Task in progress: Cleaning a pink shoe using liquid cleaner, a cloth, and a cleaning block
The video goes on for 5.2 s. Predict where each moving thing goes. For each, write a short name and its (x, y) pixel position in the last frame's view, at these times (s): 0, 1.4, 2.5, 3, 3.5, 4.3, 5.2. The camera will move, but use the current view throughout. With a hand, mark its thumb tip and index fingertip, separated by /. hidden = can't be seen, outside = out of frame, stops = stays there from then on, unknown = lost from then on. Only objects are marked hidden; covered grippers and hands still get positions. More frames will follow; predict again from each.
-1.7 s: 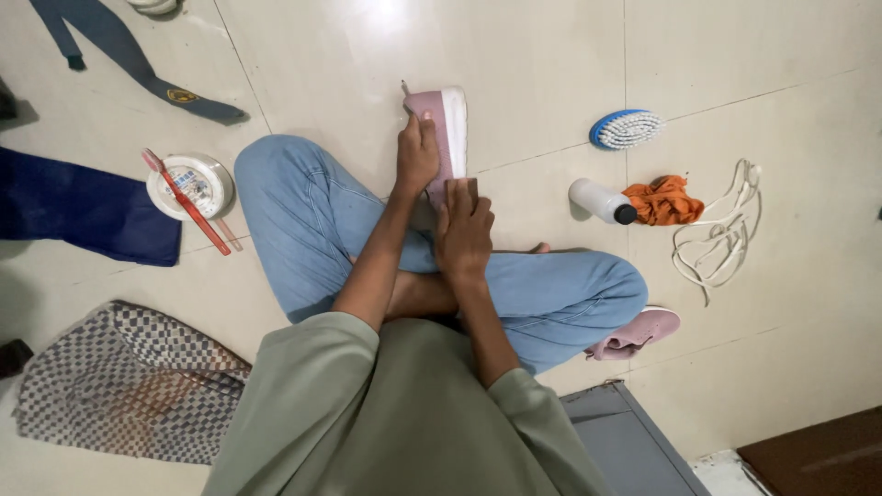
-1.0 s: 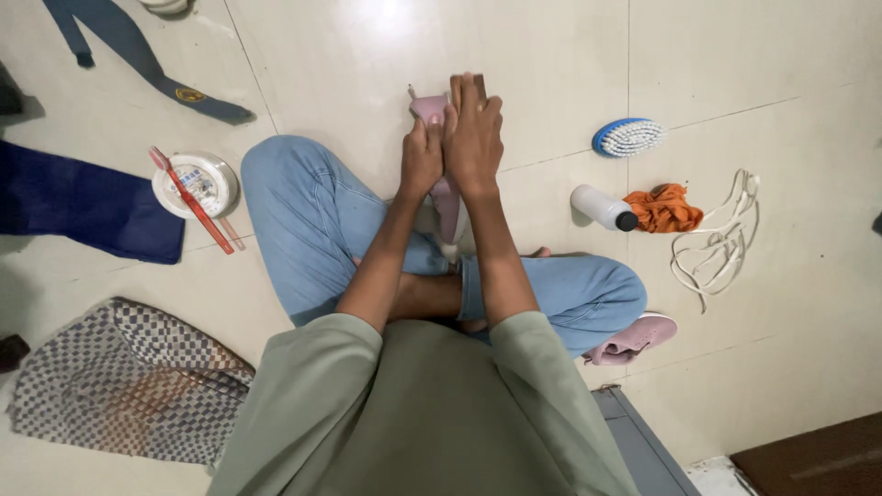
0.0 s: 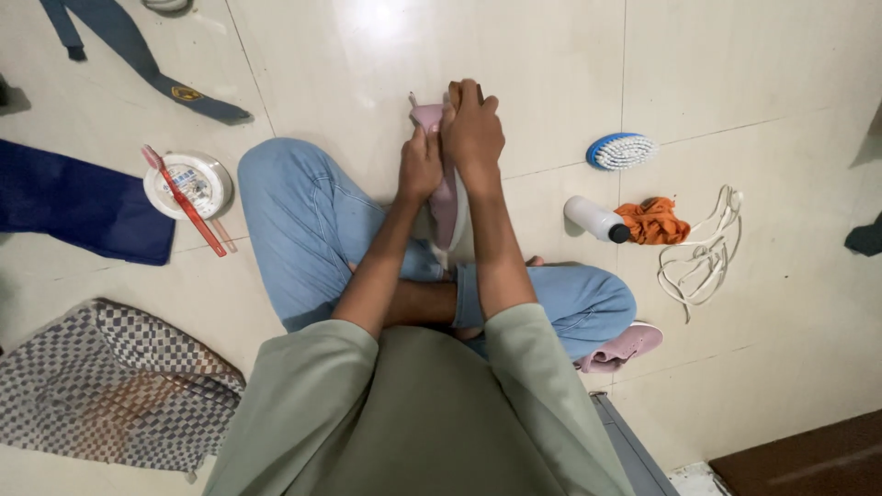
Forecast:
brown wooden block brush: (464, 94) (464, 90) (472, 115) (465, 94) (469, 191) (473, 98) (471, 96)
right hand: (446, 109)/(462, 87) (453, 91)/(464, 82) (454, 127)/(468, 102) (454, 106)/(465, 81) (454, 207)/(469, 183) (459, 111)/(468, 87) (454, 109)/(468, 81)

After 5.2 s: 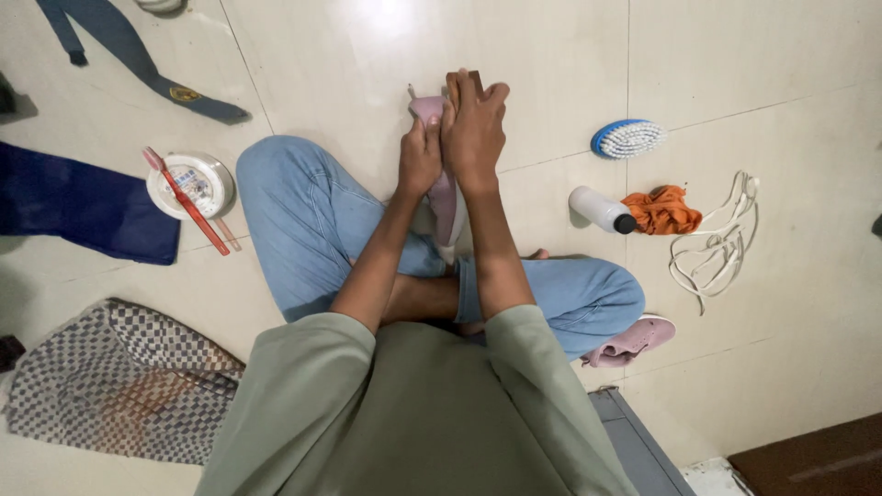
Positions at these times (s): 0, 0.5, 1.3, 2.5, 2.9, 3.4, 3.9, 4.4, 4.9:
pink sneaker with white sole: (442, 172) (440, 167) (442, 172) (442, 172) (450, 167) (448, 170) (457, 191) (448, 206) (448, 194)
brown wooden block brush: (466, 87) (464, 132) (467, 105) (469, 126) (459, 79) (476, 113) (493, 219) (487, 246) (489, 256)
left hand: (434, 119)/(435, 135) (432, 119)/(436, 136) (431, 118)/(435, 132) (432, 119)/(436, 136) (439, 120)/(438, 139) (442, 127)/(444, 133) (460, 178)/(453, 200) (441, 199)/(439, 220) (465, 202)/(454, 222)
right hand: (449, 100)/(462, 72) (446, 148)/(461, 116) (447, 119)/(463, 91) (452, 140)/(465, 115) (459, 76)/(458, 82) (460, 131)/(480, 99) (471, 225)/(507, 202) (468, 250)/(494, 229) (469, 257)/(496, 238)

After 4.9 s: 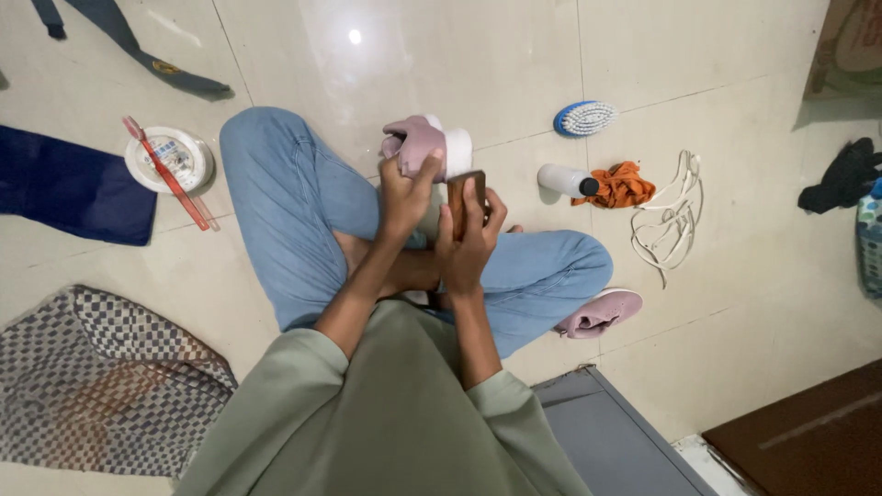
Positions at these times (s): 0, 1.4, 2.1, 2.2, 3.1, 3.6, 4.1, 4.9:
pink sneaker with white sole: (425, 146) (418, 109) (414, 59) (408, 60) (358, 56) (363, 65) (375, 98) (389, 110)
brown wooden block brush: (466, 200) (457, 107) (442, 129) (440, 133) (407, 148) (421, 144) (415, 175) (429, 173)
left hand: (441, 153)/(431, 175) (415, 102)/(428, 125) (396, 17)/(402, 47) (387, 9)/(402, 36) (374, 90)/(348, 89) (383, 110)/(369, 118) (375, 130)/(382, 130) (412, 126)/(426, 132)
right hand: (447, 204)/(472, 181) (435, 114)/(458, 87) (427, 134)/(445, 112) (425, 139)/(443, 116) (391, 157)/(411, 131) (407, 150)/(429, 123) (394, 182)/(419, 156) (404, 182)/(432, 157)

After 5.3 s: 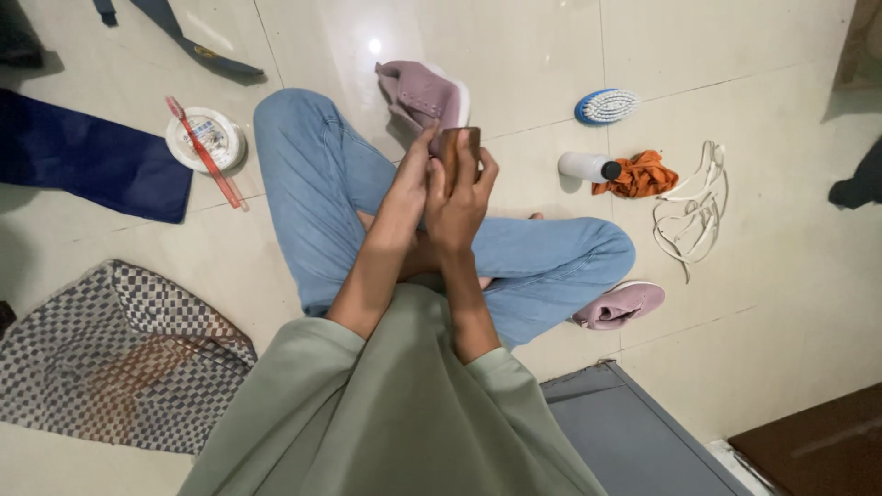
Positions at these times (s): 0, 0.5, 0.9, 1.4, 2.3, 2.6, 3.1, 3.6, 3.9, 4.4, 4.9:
pink sneaker with white sole: (427, 99) (428, 114) (443, 107) (440, 108) (434, 120) (435, 120) (435, 125) (433, 120) stops
brown wooden block brush: (459, 152) (471, 144) (483, 141) (472, 147) (492, 123) (493, 129) (494, 130) (481, 143) (480, 138) (477, 135) (468, 160)
left hand: (437, 122)/(450, 133) (418, 128)/(403, 118) (447, 143)/(438, 78) (459, 136)/(449, 89) (455, 146)/(453, 101) (448, 143)/(447, 101) (450, 162)/(437, 108) (459, 154)/(447, 108) (462, 151)/(445, 107) (462, 154)/(448, 107) (463, 151)/(438, 99)
right hand: (434, 160)/(463, 135) (458, 145)/(488, 120) (471, 144)/(500, 121) (456, 156)/(478, 125) (471, 134)/(493, 103) (472, 145)/(496, 108) (477, 140)/(499, 115) (457, 155)/(479, 124) (457, 150)/(479, 117) (454, 148)/(474, 116) (446, 177)/(468, 143)

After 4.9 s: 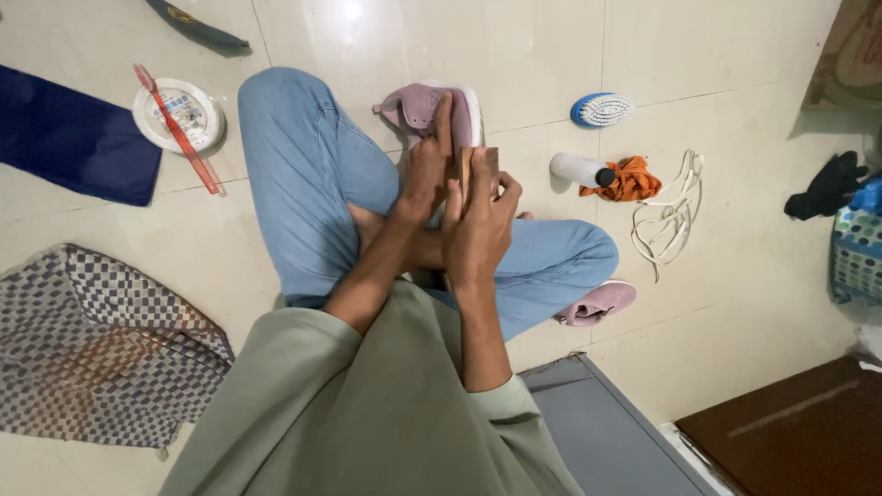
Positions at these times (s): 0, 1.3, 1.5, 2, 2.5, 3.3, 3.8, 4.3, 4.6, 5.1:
pink sneaker with white sole: (437, 113) (428, 109) (426, 108) (430, 105) (428, 103) (422, 99) (431, 96) stops
brown wooden block brush: (478, 169) (491, 106) (484, 121) (473, 140) (475, 131) (478, 93) (467, 136) (474, 102) (473, 149) (470, 119)
left hand: (463, 151)/(443, 96) (457, 144)/(452, 100) (456, 139)/(446, 96) (459, 131)/(452, 103) (462, 126)/(442, 83) (461, 125)/(440, 79) (460, 123)/(443, 77) (464, 118)/(445, 67) (449, 115)/(448, 64) (461, 121)/(442, 70)
right hand: (454, 184)/(481, 152) (466, 118)/(494, 85) (457, 137)/(483, 101) (449, 153)/(473, 122) (451, 146)/(475, 113) (458, 108)/(481, 72) (446, 146)/(466, 119) (452, 115)/(475, 84) (453, 155)/(474, 133) (449, 133)/(468, 101)

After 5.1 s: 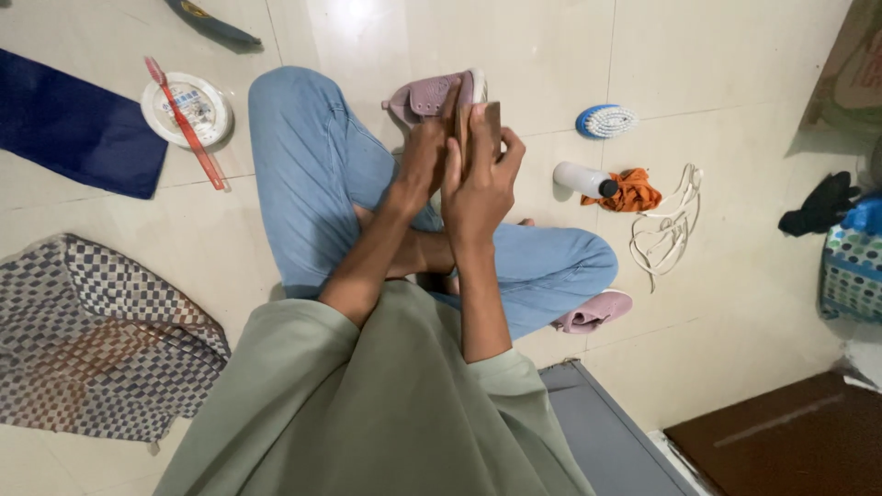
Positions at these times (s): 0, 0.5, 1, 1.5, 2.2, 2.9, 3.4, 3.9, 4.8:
pink sneaker with white sole: (438, 99) (433, 110) (433, 115) (441, 118) (442, 122) (435, 113) stops
brown wooden block brush: (480, 128) (480, 131) (496, 124) (489, 177) (497, 143) (473, 163) (451, 172) (462, 157) (477, 145)
left hand: (467, 127)/(450, 76) (467, 139)/(451, 97) (469, 151)/(460, 115) (454, 138)/(448, 96) (437, 161)/(463, 111) (427, 151)/(457, 103) (415, 151)/(444, 103) (417, 164)/(452, 105) (422, 165)/(451, 113)
right hand: (458, 141)/(479, 111) (457, 143)/(479, 112) (472, 136)/(494, 106) (467, 196)/(495, 158) (493, 163)/(499, 118) (466, 179)/(472, 143) (443, 186)/(450, 149) (454, 170)/(461, 137) (470, 157)/(475, 124)

